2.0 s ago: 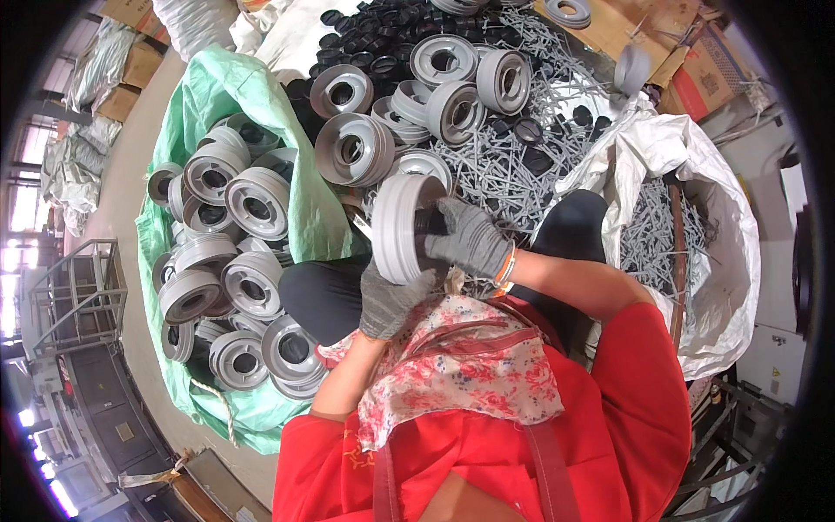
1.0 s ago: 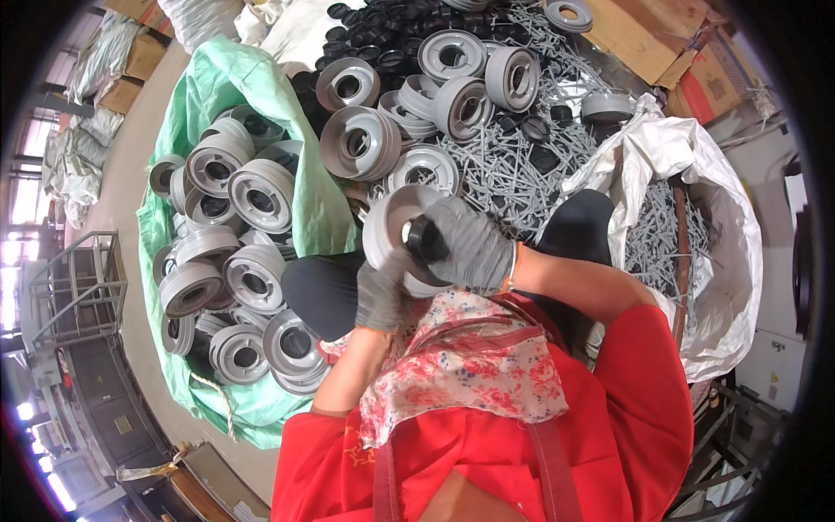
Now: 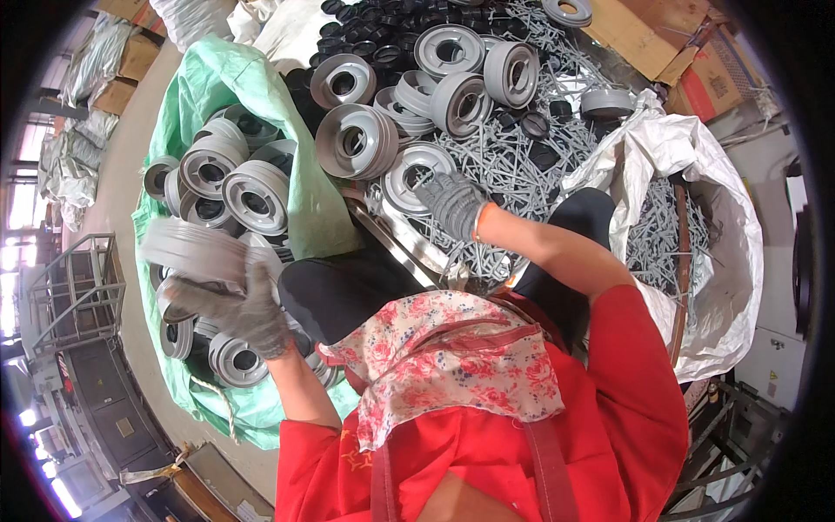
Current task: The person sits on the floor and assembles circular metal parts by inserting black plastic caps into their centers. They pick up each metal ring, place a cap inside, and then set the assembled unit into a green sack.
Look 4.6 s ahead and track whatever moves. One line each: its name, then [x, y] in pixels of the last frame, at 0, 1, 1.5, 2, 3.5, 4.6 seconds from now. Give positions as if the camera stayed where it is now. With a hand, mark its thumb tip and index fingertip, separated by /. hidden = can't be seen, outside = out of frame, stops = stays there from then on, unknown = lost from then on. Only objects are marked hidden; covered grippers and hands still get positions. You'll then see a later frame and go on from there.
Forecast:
grey ribbed ring: [193, 254] [246, 253] stops
black plastic cap: [368, 240] [246, 250] stops
grey ribbed ring: [419, 179] [392, 216] [421, 209] [423, 239] [395, 238] [389, 238]
black plastic cap: hidden hidden [434, 209] [434, 242] [416, 234] [405, 237]
left hand: [262, 260]/[197, 265] [363, 219]/[364, 210] [415, 232]/[413, 212] [404, 247]/[413, 232] [402, 265]/[396, 244] [401, 269]/[395, 251]
right hand: [432, 215]/[420, 196] [518, 139]/[527, 118] [442, 239]/[423, 178] [444, 248]/[411, 233] [411, 261]/[416, 218] [410, 269]/[421, 252]

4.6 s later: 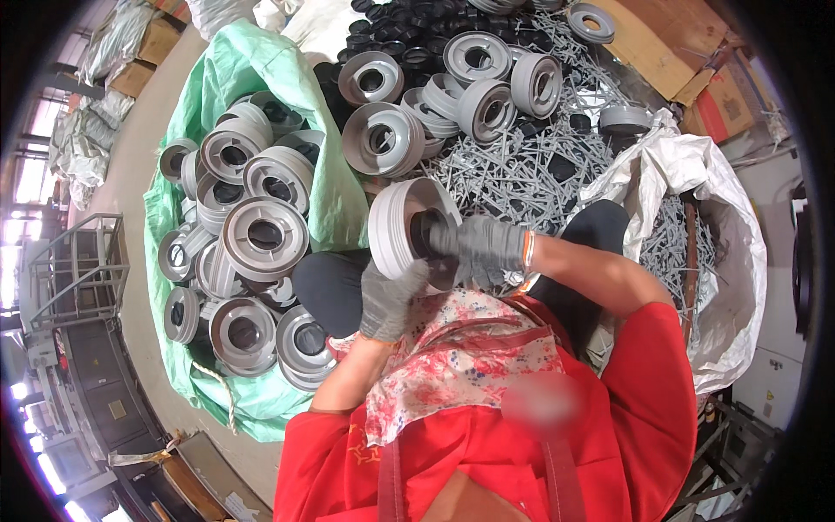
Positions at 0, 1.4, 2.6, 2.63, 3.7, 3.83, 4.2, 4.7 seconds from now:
grey ribbed ring: [378, 140] [427, 208] [454, 219] [452, 216] [462, 207] [441, 179] [394, 194] [445, 214]
grey ribbed ring: [404, 142] [459, 203] [486, 218] [486, 216] [484, 237] [479, 228] [479, 228] hidden
left hand: [425, 264]/[418, 246] [419, 207]/[423, 194] [474, 250]/[451, 208] [473, 252]/[451, 207] [468, 250]/[466, 190] [462, 228]/[449, 177] [405, 202]/[392, 183] [430, 229]/[432, 207]
right hand: [432, 264]/[442, 249] [479, 188]/[476, 194] [496, 226]/[491, 228] [496, 223]/[490, 224] [522, 230]/[524, 225] [543, 175]/[546, 172] [533, 174]/[533, 168] [459, 236]/[451, 184]

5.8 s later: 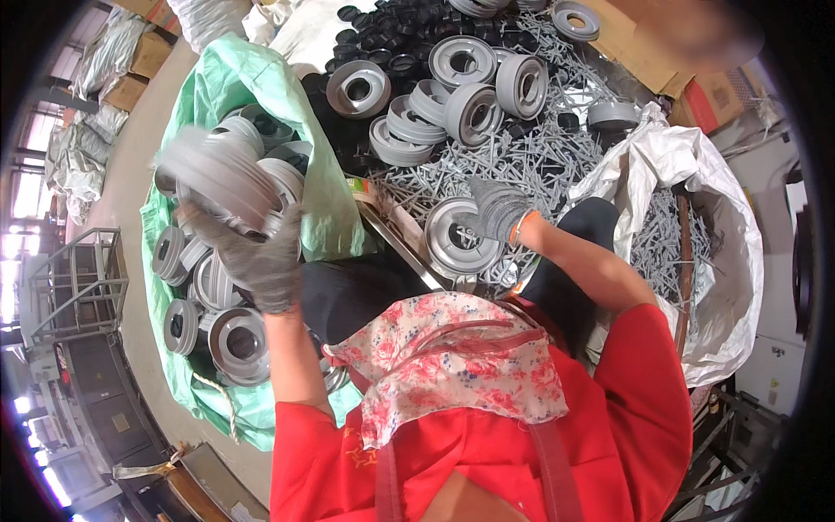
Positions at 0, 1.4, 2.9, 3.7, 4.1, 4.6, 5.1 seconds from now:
grey ribbed ring: [222, 179] [195, 227] stops
grey ribbed ring: [463, 235] [306, 137] [306, 142] [329, 129] [347, 120] [365, 122] [361, 126]
grey ribbed ring: [522, 86] [522, 86] [522, 86] [500, 100] [482, 118] stops
bunch of grey plastic sprues: hidden [508, 167] [516, 168] [525, 160] [588, 136] [718, 249] [671, 245]
left hand: [301, 205]/[228, 201] [316, 153]/[306, 150] [315, 154]/[312, 150] [330, 132]/[327, 131] [355, 123]/[340, 121] [369, 124]/[357, 121] [368, 130]/[356, 126]
right hand: [463, 221]/[481, 198] [440, 194]/[432, 157] [450, 190]/[438, 171] [525, 156]/[520, 147] [589, 127]/[580, 122] [739, 250]/[745, 243] [496, 200]/[499, 194]

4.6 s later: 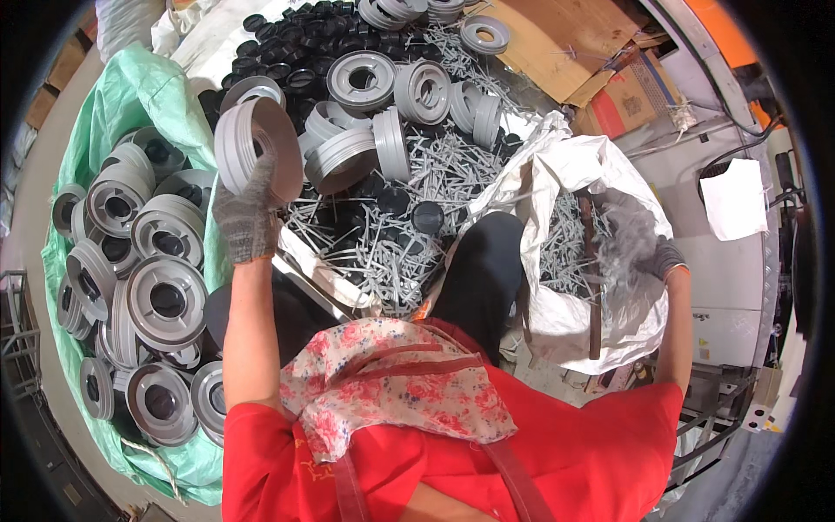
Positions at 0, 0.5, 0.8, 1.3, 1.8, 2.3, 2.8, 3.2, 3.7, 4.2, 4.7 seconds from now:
grey ribbed ring: [260, 153] [255, 158] [251, 164] [259, 166] [253, 172] [247, 175] [251, 176] [265, 176] [258, 183] [258, 194] [252, 190]
bunch of grey plastic sprues: [624, 241] [576, 246] [576, 246] hidden hidden hidden hidden hidden hidden hidden hidden
bunch of grey plastic sprues: hidden [444, 167] [444, 167] [443, 177] [441, 179] [414, 158] [494, 134] [594, 257] hidden hidden hidden
bunch of grey plastic sprues: hidden hidden hidden hidden hidden hidden hidden hidden [465, 164] [471, 180] [489, 135]
left hand: [264, 155]/[251, 151] [263, 162]/[248, 156] [244, 173]/[242, 169] [246, 177]/[243, 170] [243, 177]/[240, 171] [236, 178]/[235, 171] [237, 173]/[241, 169] [251, 180]/[248, 173] [245, 190]/[240, 186] [245, 208]/[233, 205] [243, 198]/[236, 191]
right hand: [648, 242]/[653, 234] [393, 221]/[396, 214] [414, 218]/[424, 177] [408, 215]/[410, 197] [409, 206]/[411, 191] [429, 157]/[417, 128] [534, 139]/[519, 131] [631, 250]/[644, 233] [477, 180]/[484, 153] [474, 182]/[476, 165] [489, 127]/[487, 120]

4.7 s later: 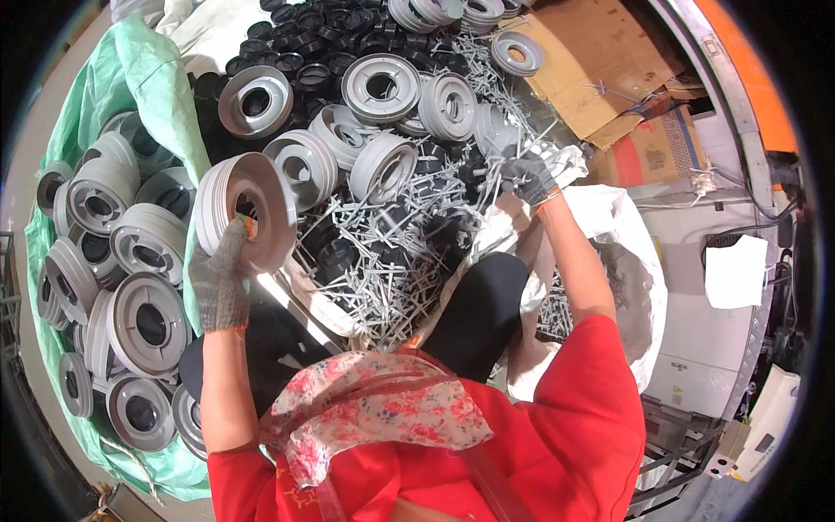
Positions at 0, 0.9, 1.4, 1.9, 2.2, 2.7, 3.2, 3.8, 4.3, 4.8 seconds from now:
grey ribbed ring: [245, 213] [240, 216] [253, 217] [252, 221] [243, 225] [237, 218] [240, 222] [228, 229] [237, 233] [242, 232]
bunch of grey plastic sprues: hidden hidden [467, 201] [465, 201] [472, 195] [510, 153] [581, 293] hidden hidden hidden
left hand: [235, 224]/[227, 209] [227, 224]/[223, 213] [249, 238]/[236, 230] [253, 243]/[243, 236] [245, 238]/[236, 228] [239, 221]/[227, 208] [240, 225]/[230, 209] [231, 228]/[226, 219] [237, 240]/[230, 224] [246, 236]/[239, 221]
right hand: [509, 161]/[507, 153] [453, 194]/[457, 175] [452, 180]/[459, 175] [454, 182]/[460, 173] [469, 182]/[470, 166] [517, 164]/[510, 144] [627, 268]/[639, 252] [440, 236]/[444, 190] [425, 238]/[428, 198] [427, 225]/[426, 201]

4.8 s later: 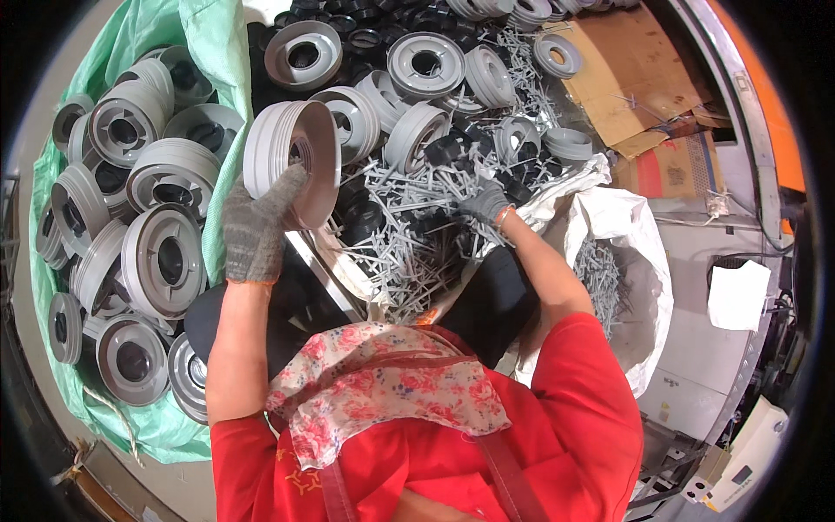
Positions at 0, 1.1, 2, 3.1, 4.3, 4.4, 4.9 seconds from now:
grey ribbed ring: [417, 137] [417, 137] [496, 114] [517, 149] stops
bunch of grey plastic sprues: [441, 196] [626, 298] hidden hidden hidden hidden hidden
bunch of grey plastic sprues: hidden hidden hidden [468, 150] [451, 151] [457, 149] [569, 145]
left hand: [299, 167]/[289, 154] [294, 159]/[284, 145] [278, 173]/[271, 156] [308, 196]/[290, 185] [309, 182]/[295, 172] [307, 180]/[294, 170] [300, 161]/[285, 151]
right hand: [458, 204]/[460, 180] [655, 301]/[665, 291] [455, 123]/[465, 104] [426, 152]/[436, 132] [451, 157]/[449, 156] [467, 146]/[460, 146] [605, 117]/[580, 107]

